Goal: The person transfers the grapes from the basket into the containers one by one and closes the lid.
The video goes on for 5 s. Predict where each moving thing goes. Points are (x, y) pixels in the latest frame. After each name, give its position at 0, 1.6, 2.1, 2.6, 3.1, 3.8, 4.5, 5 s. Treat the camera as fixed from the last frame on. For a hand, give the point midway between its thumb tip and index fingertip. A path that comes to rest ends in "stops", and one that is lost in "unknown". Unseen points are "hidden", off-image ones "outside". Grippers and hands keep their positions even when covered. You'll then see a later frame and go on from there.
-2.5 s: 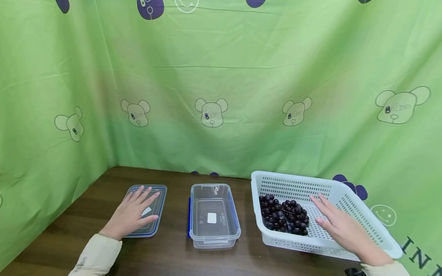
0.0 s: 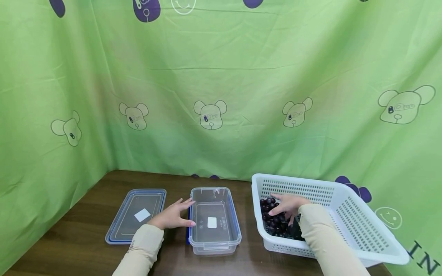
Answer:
bunch of dark grapes: (272, 217) (273, 216) (274, 211) (276, 199) (276, 190) (257, 189) (227, 192) (216, 195)
right hand: (283, 204) (283, 207) (286, 201) (290, 190) (290, 180) (268, 178) (240, 182) (231, 185)

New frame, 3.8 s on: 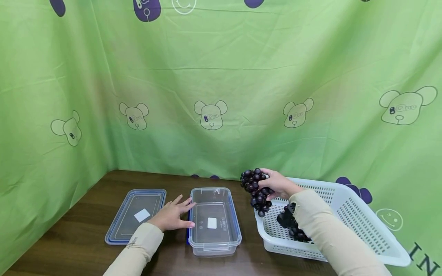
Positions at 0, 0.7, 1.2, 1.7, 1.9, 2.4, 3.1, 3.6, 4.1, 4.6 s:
bunch of dark grapes: (257, 190) (227, 193) (216, 196) (213, 201) (212, 206) (209, 215) (208, 219) (206, 219) stops
right hand: (269, 179) (240, 183) (231, 185) (227, 191) (226, 195) (223, 205) (221, 209) (219, 209) (219, 209) (226, 198)

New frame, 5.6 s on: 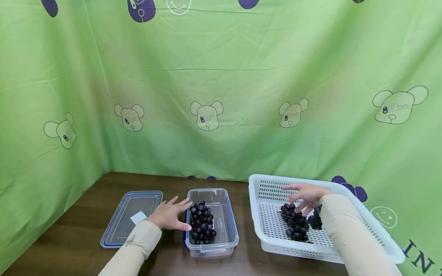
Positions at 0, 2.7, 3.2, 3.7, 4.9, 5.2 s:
bunch of dark grapes: (295, 222) hidden hidden hidden (276, 198) (270, 197)

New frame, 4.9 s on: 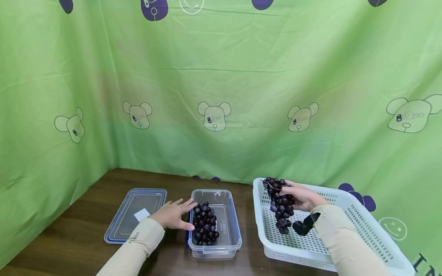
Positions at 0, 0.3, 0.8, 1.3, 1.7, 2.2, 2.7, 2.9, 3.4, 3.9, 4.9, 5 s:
bunch of dark grapes: (280, 203) (275, 202) (264, 200) (251, 198) (240, 198) (229, 200) (221, 208) (219, 213) (218, 216) (218, 220) (222, 224) (222, 225)
right hand: (290, 189) (286, 186) (273, 184) (259, 183) (249, 184) (238, 188) (231, 194) (230, 199) (228, 202) (230, 204) (238, 211) (239, 213)

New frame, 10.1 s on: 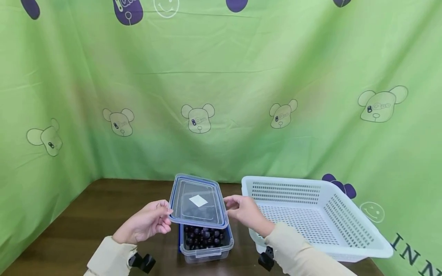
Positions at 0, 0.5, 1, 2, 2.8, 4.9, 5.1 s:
clear lid with blue rim: (198, 201) (196, 189) (200, 183) (203, 196) (204, 210) (202, 221) (194, 221)
clear plastic container: (205, 228) (205, 228) (205, 228) (205, 228) (205, 228) (203, 231) (194, 231)
left hand: (182, 212) (177, 202) (186, 189) (192, 194) (194, 212) (193, 224) (184, 222)
right hand: (235, 207) (234, 189) (238, 185) (233, 188) (234, 208) (232, 222) (224, 223)

